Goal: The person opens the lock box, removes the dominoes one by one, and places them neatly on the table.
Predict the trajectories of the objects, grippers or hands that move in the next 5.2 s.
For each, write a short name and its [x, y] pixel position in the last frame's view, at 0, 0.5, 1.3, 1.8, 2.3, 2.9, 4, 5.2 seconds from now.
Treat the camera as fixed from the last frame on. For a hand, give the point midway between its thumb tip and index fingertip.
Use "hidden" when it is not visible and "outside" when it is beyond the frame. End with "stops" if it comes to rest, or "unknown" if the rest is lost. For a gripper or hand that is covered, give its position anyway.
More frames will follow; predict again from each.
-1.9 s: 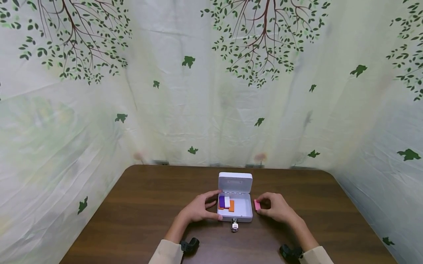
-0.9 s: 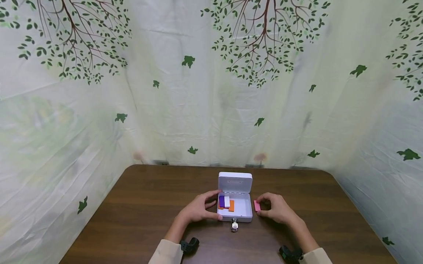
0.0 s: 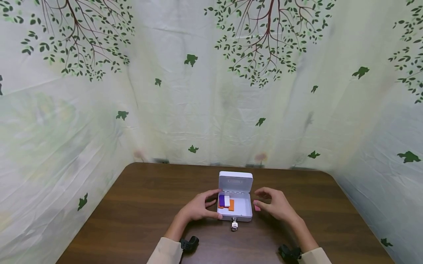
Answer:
orange domino: [231, 205] [231, 205] [231, 205] [231, 205] [231, 205] [231, 205] [234, 202] [241, 200]
right hand: [248, 199] [242, 198] [231, 199] [229, 201] [227, 205] [226, 206] [229, 204] [236, 201]

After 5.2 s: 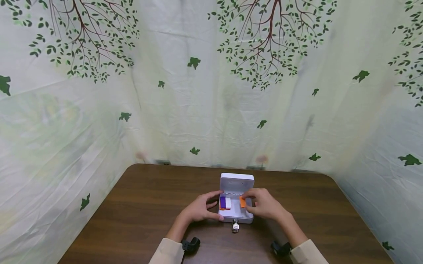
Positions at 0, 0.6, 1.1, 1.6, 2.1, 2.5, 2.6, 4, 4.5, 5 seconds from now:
orange domino: [243, 202] [249, 201] [256, 200] [263, 203] [265, 206] stops
right hand: [238, 203] [244, 202] [251, 202] [258, 204] [260, 207] [261, 209] [261, 210] [251, 198] [242, 199] [234, 200]

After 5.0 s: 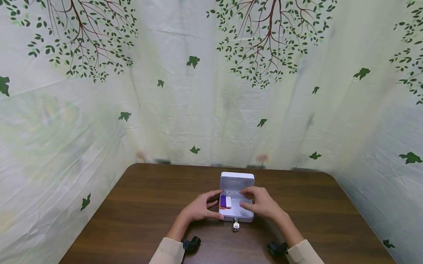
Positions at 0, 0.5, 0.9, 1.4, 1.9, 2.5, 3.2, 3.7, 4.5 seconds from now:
white domino: [229, 202] [229, 202] [229, 202] [229, 203] [230, 204] [232, 203] [241, 199] [252, 199] [269, 201]
right hand: [234, 199] [229, 202] [224, 204] [223, 207] [223, 208] [224, 204] [234, 201] [243, 200] [260, 202]

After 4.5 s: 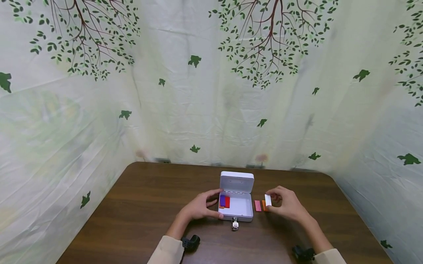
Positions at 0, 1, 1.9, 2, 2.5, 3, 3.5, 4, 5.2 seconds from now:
right hand: [260, 201] [267, 207] [266, 201] [266, 198] [255, 195] [241, 197] [233, 199] [226, 203] [224, 206]

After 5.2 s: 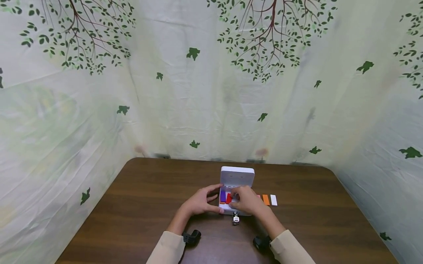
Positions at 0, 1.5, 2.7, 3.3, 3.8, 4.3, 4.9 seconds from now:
red domino: [229, 198] [241, 196] [266, 195] [275, 198] [280, 199] stops
right hand: [224, 202] [236, 198] [260, 196] [269, 199] [274, 201] stops

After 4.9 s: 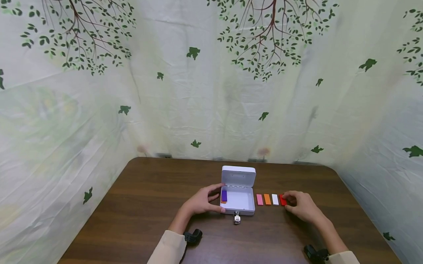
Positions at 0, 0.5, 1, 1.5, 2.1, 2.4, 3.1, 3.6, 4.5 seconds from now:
right hand: [277, 203] [277, 199] [272, 193] [257, 191] [244, 190] [239, 190] [223, 194] [220, 197] [218, 200]

